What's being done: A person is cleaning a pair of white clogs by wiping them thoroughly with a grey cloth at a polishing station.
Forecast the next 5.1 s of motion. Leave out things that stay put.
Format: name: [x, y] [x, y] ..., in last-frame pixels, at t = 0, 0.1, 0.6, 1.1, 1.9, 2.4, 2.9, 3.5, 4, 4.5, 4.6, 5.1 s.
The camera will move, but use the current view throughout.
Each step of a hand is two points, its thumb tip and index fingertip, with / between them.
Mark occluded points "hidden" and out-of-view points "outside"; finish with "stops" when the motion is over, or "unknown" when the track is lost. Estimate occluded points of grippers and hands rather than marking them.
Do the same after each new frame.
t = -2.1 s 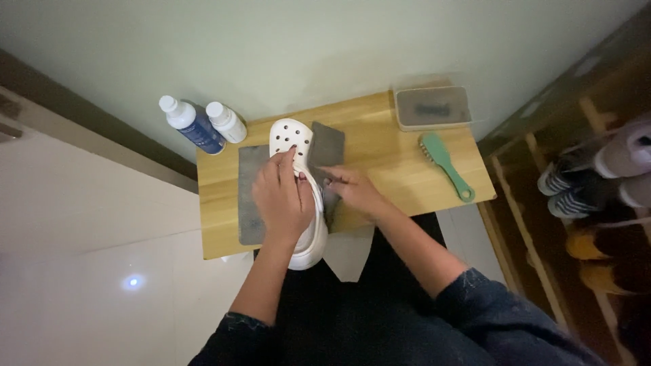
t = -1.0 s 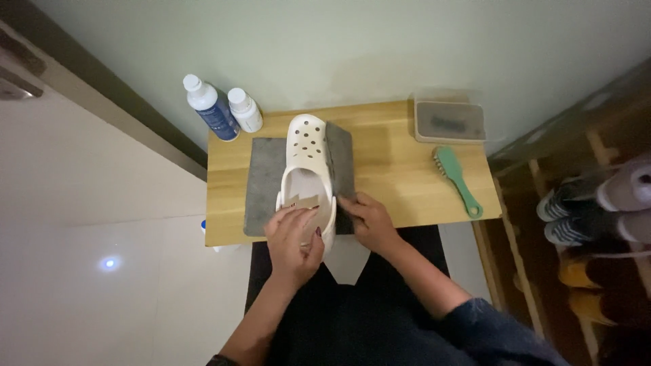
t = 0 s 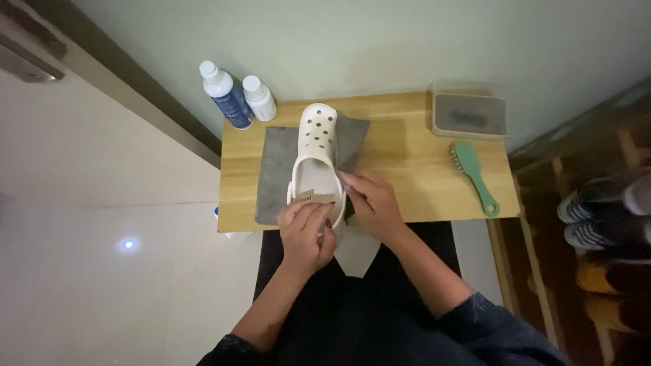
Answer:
white clog: [316, 173] [315, 172] [326, 166] [321, 174] [339, 171] [343, 172] [344, 175] [303, 171] [290, 180] [290, 178] [292, 178] [338, 174]
grey cloth: [346, 155] [342, 162] [366, 187] [365, 169] [292, 177] [292, 178] [293, 182] [356, 188] [346, 184] [352, 178] [354, 178] [384, 175]
left hand: [327, 224]/[333, 207] [326, 221]/[331, 202] [331, 221]/[312, 202] [343, 216]/[344, 226] [362, 241]/[362, 220] [362, 242]/[364, 225] [363, 237]/[364, 221] [305, 220]/[294, 207] [266, 222]/[249, 218] [287, 235]/[277, 208] [292, 234]/[273, 220] [323, 205]/[292, 212]
right hand: [346, 187]/[340, 172] [353, 193]/[344, 182] [394, 192]/[395, 183] [372, 183]/[372, 195] [388, 197]/[383, 189] [390, 195]/[384, 189] [389, 210]/[391, 185] [410, 202]/[410, 195] [399, 195]/[409, 152] [398, 188]/[410, 159] [399, 186]/[410, 156] [403, 185]/[411, 154]

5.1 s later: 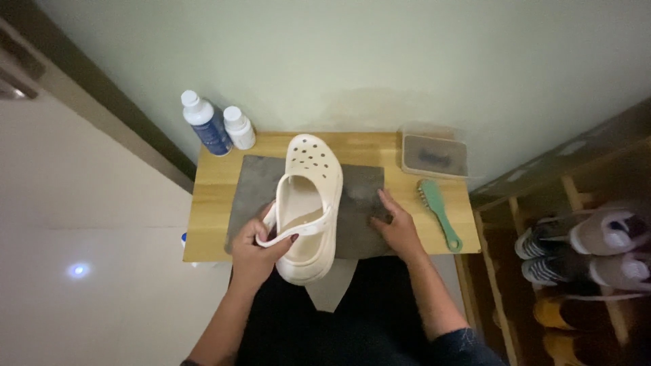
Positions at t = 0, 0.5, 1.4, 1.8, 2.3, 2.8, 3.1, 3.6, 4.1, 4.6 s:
white clog: [308, 206] [266, 187] [274, 188] [280, 187] [296, 190] [299, 189] [301, 190] [293, 192] [272, 190] [271, 189]
grey cloth: [351, 210] [330, 207] [335, 209] [337, 211] [339, 203] [344, 188] [343, 185] [340, 190] [331, 210] [332, 211]
left hand: [292, 237]/[260, 244] [281, 240]/[264, 248] [309, 242]/[298, 239] [310, 243]/[307, 239] [325, 249]/[322, 239] [333, 253]/[330, 240] [331, 248]/[332, 240] [322, 247]/[317, 246] [283, 240]/[276, 246] [286, 237]/[278, 245]
right hand: [371, 219]/[379, 189] [372, 216]/[384, 187] [389, 236]/[407, 210] [374, 226]/[388, 205] [352, 202]/[356, 185] [338, 211]/[335, 202] [345, 204]/[337, 199] [329, 222]/[325, 218] [380, 238]/[395, 228] [367, 181]/[372, 178]

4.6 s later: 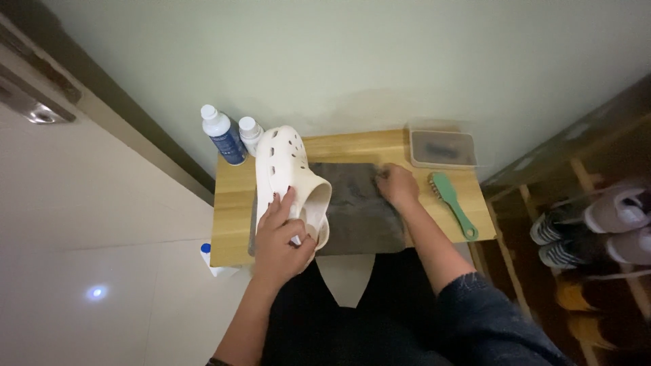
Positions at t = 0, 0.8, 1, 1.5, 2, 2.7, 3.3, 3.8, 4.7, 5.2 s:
white clog: [290, 191] [292, 193] [296, 192] [304, 192] [313, 194] [299, 191] [290, 196] [290, 195] stops
grey cloth: [348, 208] [348, 204] [351, 208] [357, 207] [351, 194] [336, 200] [333, 202] [332, 203] [324, 194] [339, 198]
left hand: [308, 235]/[301, 243] [309, 233]/[305, 241] [321, 231]/[320, 226] [334, 242]/[322, 200] [348, 246]/[339, 201] [320, 243]/[308, 194] [292, 243]/[265, 195] [292, 242]/[267, 195] [299, 242]/[275, 195] [291, 241]/[275, 193]
right hand: [378, 179]/[383, 175] [372, 206]/[387, 201] [385, 206]/[394, 203] [392, 221]/[381, 202] [355, 199]/[347, 192] [342, 208]/[340, 198] [332, 211]/[334, 204] [334, 214]/[334, 205] [333, 187]/[333, 181] [387, 189]/[386, 200]

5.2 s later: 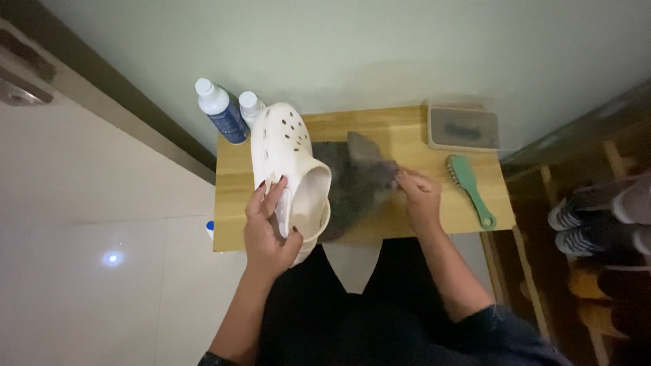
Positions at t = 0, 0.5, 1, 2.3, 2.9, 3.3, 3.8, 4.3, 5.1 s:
white clog: [290, 179] [290, 183] [323, 200] [340, 202] [329, 173] [316, 181] [396, 184] [400, 169] [487, 175]
grey cloth: [348, 184] [356, 186] [367, 191] [374, 190] [374, 190] [374, 190] [374, 190] [324, 193] [376, 192]
left hand: [295, 233]/[278, 181] [302, 231]/[300, 208] [318, 226]/[293, 239] [327, 227]/[304, 195] [341, 214]/[346, 175] [309, 205]/[280, 165] [354, 226]/[341, 185] [278, 205]/[247, 192] [371, 180]/[352, 157]
right hand: [399, 174]/[399, 187] [402, 189]/[403, 154] [402, 206]/[404, 175] [405, 203]/[406, 170] [404, 198]/[413, 172] [415, 202]/[419, 186] [419, 211]/[426, 179] [421, 195]/[426, 174] [505, 227]/[509, 185]

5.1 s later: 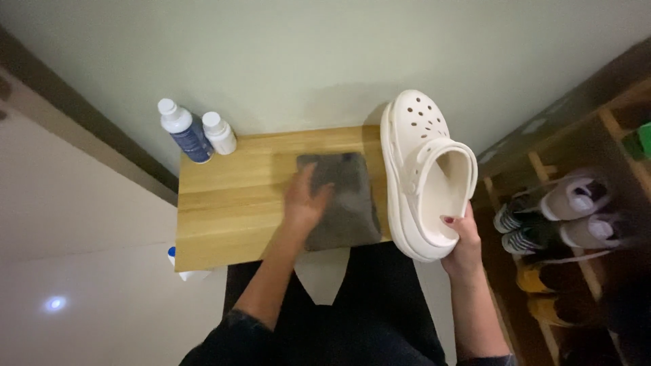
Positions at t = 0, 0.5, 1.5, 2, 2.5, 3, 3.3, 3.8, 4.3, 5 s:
white clog: [426, 175] [442, 178] [357, 175] stops
white clog: hidden hidden outside outside outside outside [441, 147] [292, 188] [295, 191] [288, 188]
grey cloth: [339, 200] [336, 198] [258, 215] [249, 214] [249, 216] [249, 215] [246, 216] [233, 224] [236, 222] [239, 221]
left hand: [332, 187]/[314, 168] [308, 192]/[302, 180] [226, 212]/[222, 204] [218, 210]/[211, 211] [220, 211]/[216, 213] [222, 212]/[214, 206] [218, 217]/[209, 203] [205, 222]/[196, 209] [202, 211]/[202, 190] [205, 215]/[202, 191]
right hand: [447, 221]/[448, 185] [456, 224]/[459, 192] [444, 200]/[445, 184] unknown

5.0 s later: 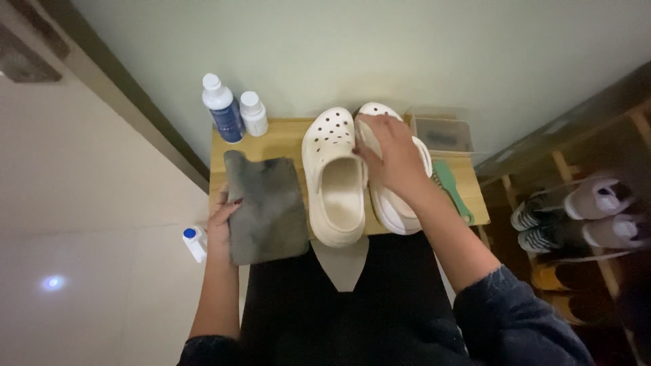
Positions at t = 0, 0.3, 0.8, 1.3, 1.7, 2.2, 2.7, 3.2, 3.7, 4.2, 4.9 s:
white clog: [335, 176] [330, 177] [329, 170] [328, 175] [331, 177] [320, 176] [324, 167] [314, 172] [316, 176] [317, 178] [322, 179]
grey cloth: [265, 208] [268, 209] [269, 211] [267, 207] [264, 206] [257, 196] [273, 199] [267, 188] [298, 149] [296, 162] [300, 157]
left hand: [236, 201]/[231, 176] [239, 203]/[236, 184] [238, 202]/[237, 181] [239, 200]/[235, 178] [252, 193]/[242, 175] [245, 178]/[236, 169] [270, 197]/[240, 166] [267, 179]/[247, 161] [288, 139]/[295, 117] [289, 140]/[298, 117] [295, 183]/[309, 157]
right hand: [361, 147]/[359, 116] [364, 149]/[353, 129] [332, 196]/[355, 169] [338, 198]/[346, 200] [357, 197]/[357, 198] [307, 199]/[315, 168] [290, 207]/[288, 186] [293, 188]/[295, 165] [306, 183]/[319, 141] [326, 170]/[318, 144] [324, 167]/[323, 141]

